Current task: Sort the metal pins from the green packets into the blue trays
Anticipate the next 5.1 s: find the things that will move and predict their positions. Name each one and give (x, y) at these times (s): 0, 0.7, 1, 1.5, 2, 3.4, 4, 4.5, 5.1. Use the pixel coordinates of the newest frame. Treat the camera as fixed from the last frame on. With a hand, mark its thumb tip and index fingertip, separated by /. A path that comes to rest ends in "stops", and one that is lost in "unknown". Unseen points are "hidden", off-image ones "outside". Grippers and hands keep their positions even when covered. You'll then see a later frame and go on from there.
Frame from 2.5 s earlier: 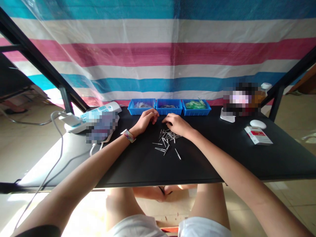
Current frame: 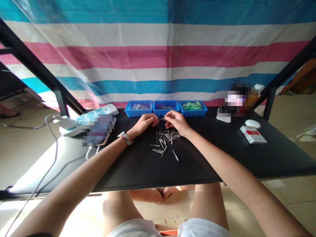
thin metal pin: (161, 119) (162, 120) (165, 108) hidden hidden hidden hidden hidden hidden
thin metal pin: hidden hidden hidden hidden hidden (162, 119) (162, 120) (168, 108) hidden
left hand: (159, 118)/(158, 123) (162, 123)/(158, 121) (156, 116)/(156, 116) (155, 117)/(156, 116) (156, 118)/(157, 121) (159, 120)/(159, 122) (161, 122)/(158, 121) (158, 121)/(158, 119) (157, 120)/(158, 118)
right hand: (163, 118)/(166, 117) (164, 119)/(168, 119) (169, 108)/(171, 108) (159, 131)/(154, 134) (161, 132)/(158, 135) (163, 120)/(167, 119) (165, 119)/(166, 119) (170, 109)/(170, 108) (162, 131)/(160, 133)

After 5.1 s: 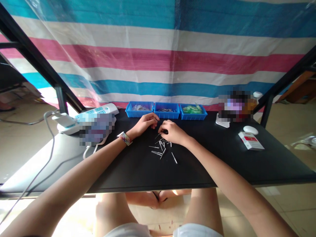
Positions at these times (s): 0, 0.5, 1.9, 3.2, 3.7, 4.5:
thin metal pin: hidden hidden (157, 131) (157, 131) (159, 128) (162, 123)
left hand: (158, 122)/(159, 121) (160, 119)/(158, 128) (161, 120)/(158, 124) (157, 118)/(157, 118) (156, 116)/(156, 117) (160, 121)/(158, 126)
right hand: (162, 133)/(160, 135) (165, 123)/(165, 123) (165, 122)/(166, 119) (165, 123)/(161, 124) (162, 130)/(152, 132) (165, 124)/(162, 123)

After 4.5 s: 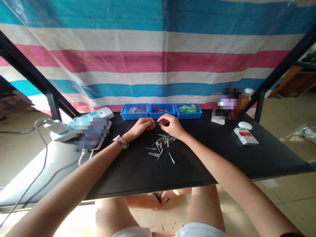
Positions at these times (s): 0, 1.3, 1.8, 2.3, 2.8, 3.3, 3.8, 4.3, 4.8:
thin metal pin: (157, 124) (157, 121) (159, 122) (165, 114) hidden hidden hidden hidden hidden
thin metal pin: hidden hidden hidden hidden (161, 135) (161, 126) (156, 126) (159, 122) (158, 120)
left hand: (155, 122)/(154, 127) (156, 121)/(153, 126) (157, 123)/(154, 123) (153, 120)/(153, 120) (154, 121)/(153, 121) (156, 122)/(156, 127) (157, 124)/(155, 129) (157, 123)/(154, 124) (157, 121)/(155, 126)
right hand: (160, 125)/(158, 124) (160, 122)/(161, 123) (161, 123)/(163, 122) (165, 114)/(166, 117) (161, 134)/(163, 134) (159, 122)/(162, 124) (156, 126)/(158, 128) (160, 120)/(163, 125) (160, 121)/(162, 121)

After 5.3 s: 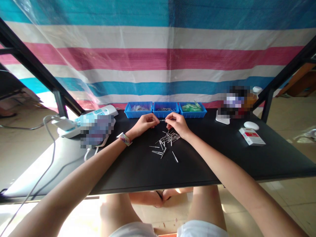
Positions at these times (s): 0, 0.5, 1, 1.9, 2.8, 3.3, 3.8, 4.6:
thin metal pin: (162, 120) (169, 108) hidden hidden hidden hidden hidden hidden
left hand: (161, 123)/(158, 123) (158, 120)/(157, 122) (158, 120)/(157, 122) (157, 121)/(160, 115) (158, 121)/(160, 119) (160, 119)/(159, 127) (159, 119)/(158, 124) (160, 121)/(158, 124)
right hand: (165, 120)/(167, 120) (172, 110)/(175, 111) (166, 117)/(166, 120) (165, 126)/(164, 128) (165, 122)/(161, 123) (165, 119)/(165, 118) (164, 120)/(165, 119) (165, 123)/(167, 121)

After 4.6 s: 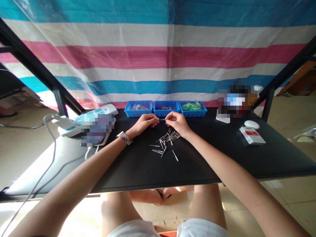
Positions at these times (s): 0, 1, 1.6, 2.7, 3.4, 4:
thin metal pin: hidden hidden hidden (166, 124) (163, 119) (162, 119)
right hand: (165, 121)/(167, 120) (166, 121)/(168, 121) (174, 107)/(172, 107) (170, 123)/(171, 122) (166, 120)/(166, 119) (164, 120)/(166, 117)

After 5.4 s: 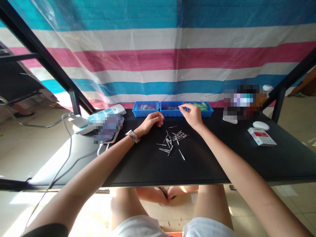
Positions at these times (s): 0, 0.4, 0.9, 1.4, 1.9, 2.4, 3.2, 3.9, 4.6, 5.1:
thin metal pin: (173, 127) (171, 127) (168, 120) (168, 119) (169, 119) (169, 119) hidden hidden hidden hidden
thin metal pin: hidden hidden hidden hidden hidden (167, 133) (167, 132) (169, 130) (169, 120) (170, 120)
right hand: (179, 108)/(178, 110) (173, 128)/(170, 129) (170, 119)/(172, 119) (171, 120)/(172, 120) (171, 120)/(172, 118) (171, 120)/(172, 119) (170, 128)/(165, 130) (174, 129)/(172, 129) (172, 120)/(174, 119) (173, 120)/(175, 120)

